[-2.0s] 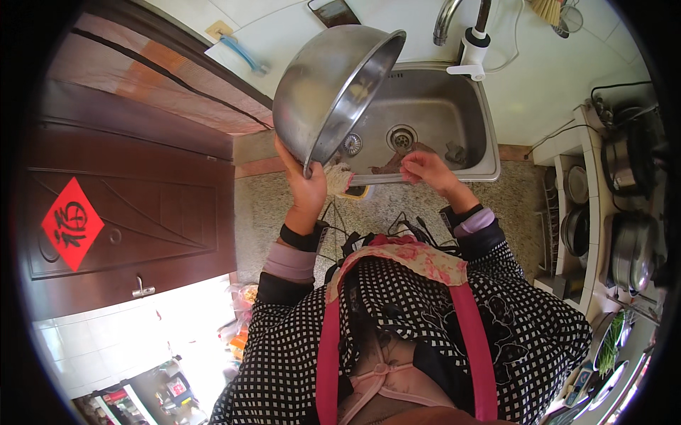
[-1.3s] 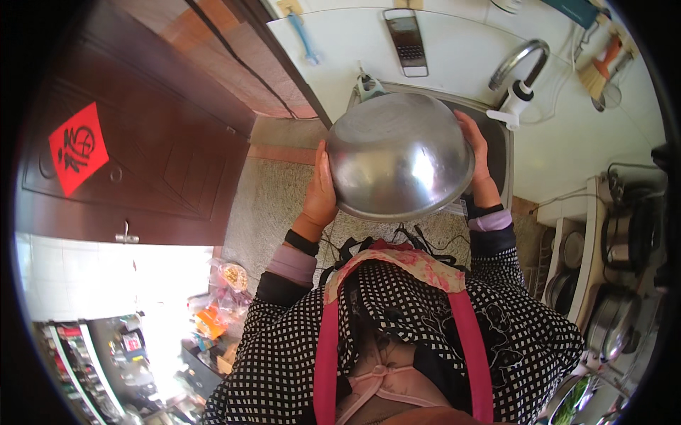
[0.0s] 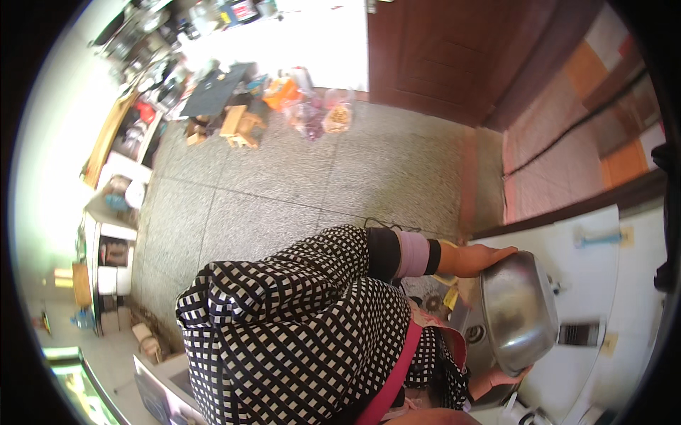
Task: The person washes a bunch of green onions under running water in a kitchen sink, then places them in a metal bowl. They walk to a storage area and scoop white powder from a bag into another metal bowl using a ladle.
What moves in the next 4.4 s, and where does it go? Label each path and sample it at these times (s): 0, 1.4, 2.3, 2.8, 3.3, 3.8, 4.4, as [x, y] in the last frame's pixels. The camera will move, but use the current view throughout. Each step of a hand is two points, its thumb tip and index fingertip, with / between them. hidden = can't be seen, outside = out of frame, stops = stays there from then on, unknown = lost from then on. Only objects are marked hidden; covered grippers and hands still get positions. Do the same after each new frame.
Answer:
stainless steel bowl: [518, 311] [496, 119] [512, 180] [541, 214] [428, 60] [433, 68] [416, 87]
pink mesh door curtain: [575, 133] [575, 133] [594, 232] [557, 335] [357, 224] [158, 111] [158, 111]
left hand: [488, 268]/[515, 247] [452, 127]/[457, 127] [475, 169]/[478, 172] [511, 204]/[511, 210] [412, 84]/[420, 88] [400, 91]/[407, 90] [377, 111]/[386, 108]
right hand: [524, 355]/[535, 354] [551, 228]/[556, 231] [561, 205]/[568, 205] [550, 333]/[549, 343] [493, 295]/[494, 306] [480, 304]/[481, 313] [504, 271]/[509, 276]

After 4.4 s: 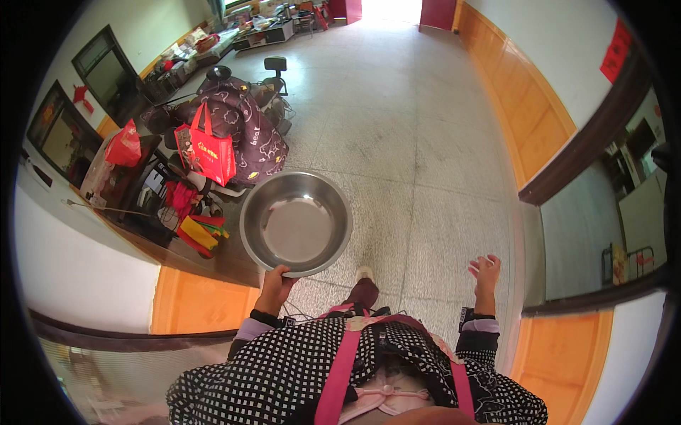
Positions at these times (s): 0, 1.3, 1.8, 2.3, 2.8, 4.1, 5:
stainless steel bowl: [296, 223] [294, 232] [256, 229] [235, 192] [198, 165] [155, 133] [148, 111]
left hand: [287, 267]/[291, 258] [281, 277]/[284, 268] [243, 278]/[247, 267] [231, 239]/[232, 231] [204, 197]/[205, 192] [162, 143]/[162, 144] [152, 119]/[151, 119]
right hand: [481, 259]/[489, 256] [455, 265]/[455, 263] [453, 311]/[454, 309] [406, 200]/[406, 200] [344, 134]/[346, 135] [246, 82]/[248, 83] [206, 71]/[207, 72]

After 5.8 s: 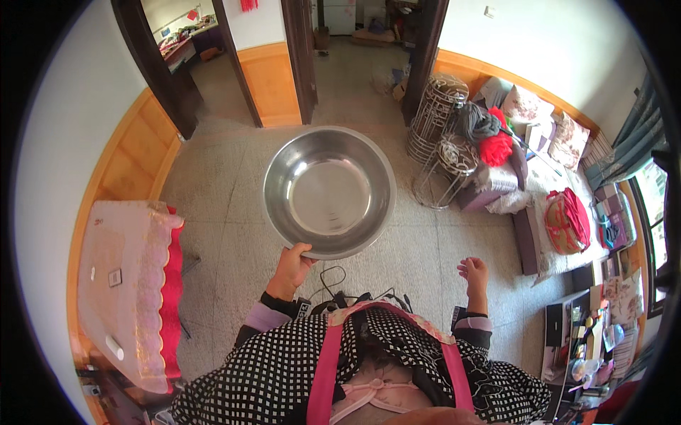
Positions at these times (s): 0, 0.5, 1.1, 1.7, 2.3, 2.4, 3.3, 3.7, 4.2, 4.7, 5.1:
stainless steel bowl: [330, 192] [309, 130] [335, 84] [334, 68] [364, 54] [364, 52] [358, 47] [357, 40] [367, 38] [384, 42] [395, 45]
left hand: [304, 247]/[307, 237] [294, 168]/[295, 161] [317, 108]/[318, 105] [324, 80]/[324, 79] [345, 65]/[347, 64] [344, 63]/[347, 62] [336, 53]/[339, 55] [336, 47]/[340, 50] [343, 42]/[347, 44] [359, 41]/[362, 44] [359, 34]/[360, 40]
right hand: [467, 259]/[465, 259] [443, 161]/[442, 162] [446, 120]/[443, 125] [427, 64]/[425, 67] [443, 59]/[446, 59] [443, 55]/[445, 55] [503, 87]/[511, 86] [508, 97]/[517, 97] [445, 76]/[451, 82] [390, 57]/[388, 62] [395, 58]/[394, 61]

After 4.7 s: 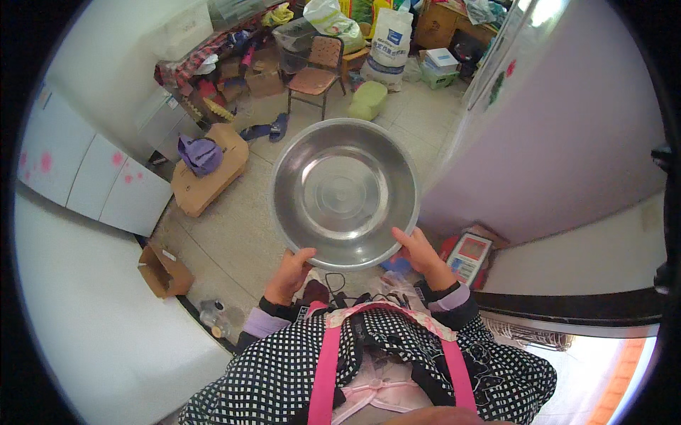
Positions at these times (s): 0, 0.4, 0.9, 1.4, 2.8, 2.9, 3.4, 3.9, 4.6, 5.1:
stainless steel bowl: [345, 193] [352, 167] [358, 108] [362, 109] [348, 98] [344, 96] [348, 96] [326, 121] [335, 114] [350, 115]
left hand: [310, 247]/[312, 233] [280, 211]/[285, 208] [217, 267]/[217, 270] [221, 253]/[224, 256] [228, 240]/[231, 242] [230, 239]/[232, 240] [229, 229]/[231, 231] [223, 236]/[225, 239] [222, 235]/[224, 237] [222, 212]/[222, 213]
right hand: [391, 225]/[385, 225] [390, 206]/[386, 207] [382, 145]/[378, 148] [381, 145]/[374, 148] [371, 136]/[368, 136] [367, 134]/[362, 134] [369, 137]/[367, 137] [355, 152]/[350, 155] [362, 148]/[358, 150] [376, 148]/[373, 148]

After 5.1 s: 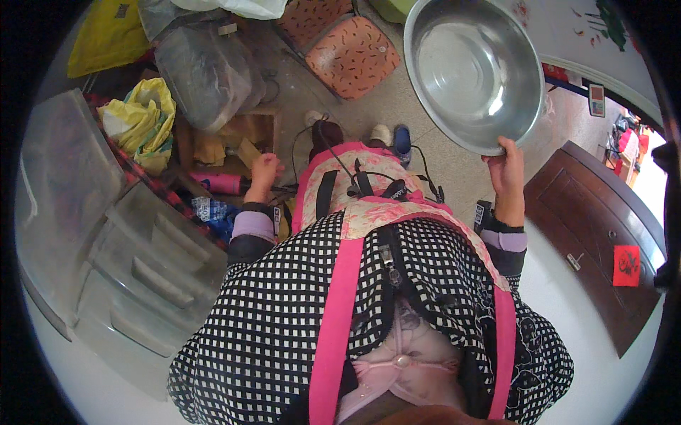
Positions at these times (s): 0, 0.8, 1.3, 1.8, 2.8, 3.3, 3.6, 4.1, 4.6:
stainless steel bowl: [473, 72] [373, 70] [355, 71] [303, 10] [467, 51] [452, 53] [444, 46] [452, 64] [378, 50]
left hand: [276, 158]/[276, 156] [294, 107]/[313, 107] [331, 122]/[330, 116] [307, 64]/[308, 59] [431, 83]/[431, 78] [416, 83]/[416, 76] [408, 76]/[408, 68] [420, 103]/[417, 88] [366, 103]/[362, 91]
right hand: [503, 137]/[497, 132] [428, 110]/[417, 111] [488, 158]/[478, 151] [529, 174]/[521, 169] [554, 200]/[548, 196] [549, 153]/[542, 151] [541, 117]/[536, 116] [565, 96]/[558, 95] outside

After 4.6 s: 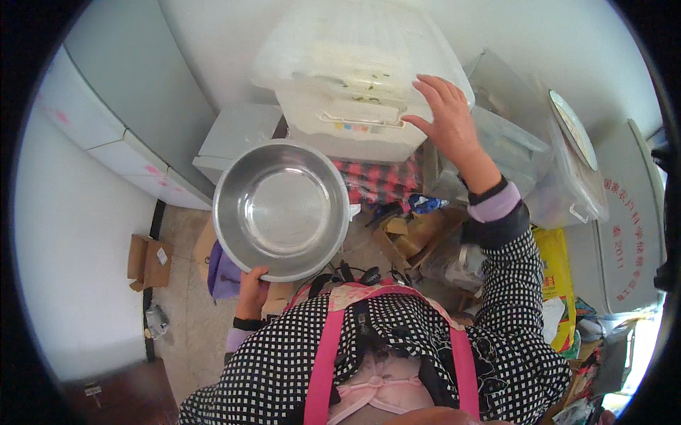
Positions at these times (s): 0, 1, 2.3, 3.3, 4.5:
stainless steel bowl: [281, 209] [251, 198] [241, 212] [265, 218] [272, 235]
translucent plastic bin lid: [362, 48] [383, 37] [472, 38] [465, 31] [526, 46]
left hand: [263, 269]/[262, 254] [242, 260]/[238, 245] [243, 266]/[244, 260] [268, 268]/[269, 259] [280, 290]/[272, 276]
right hand: [414, 118]/[424, 89] [428, 87]/[405, 57] [535, 65]/[534, 50] [489, 88]/[495, 72] [422, 99]/[419, 107]

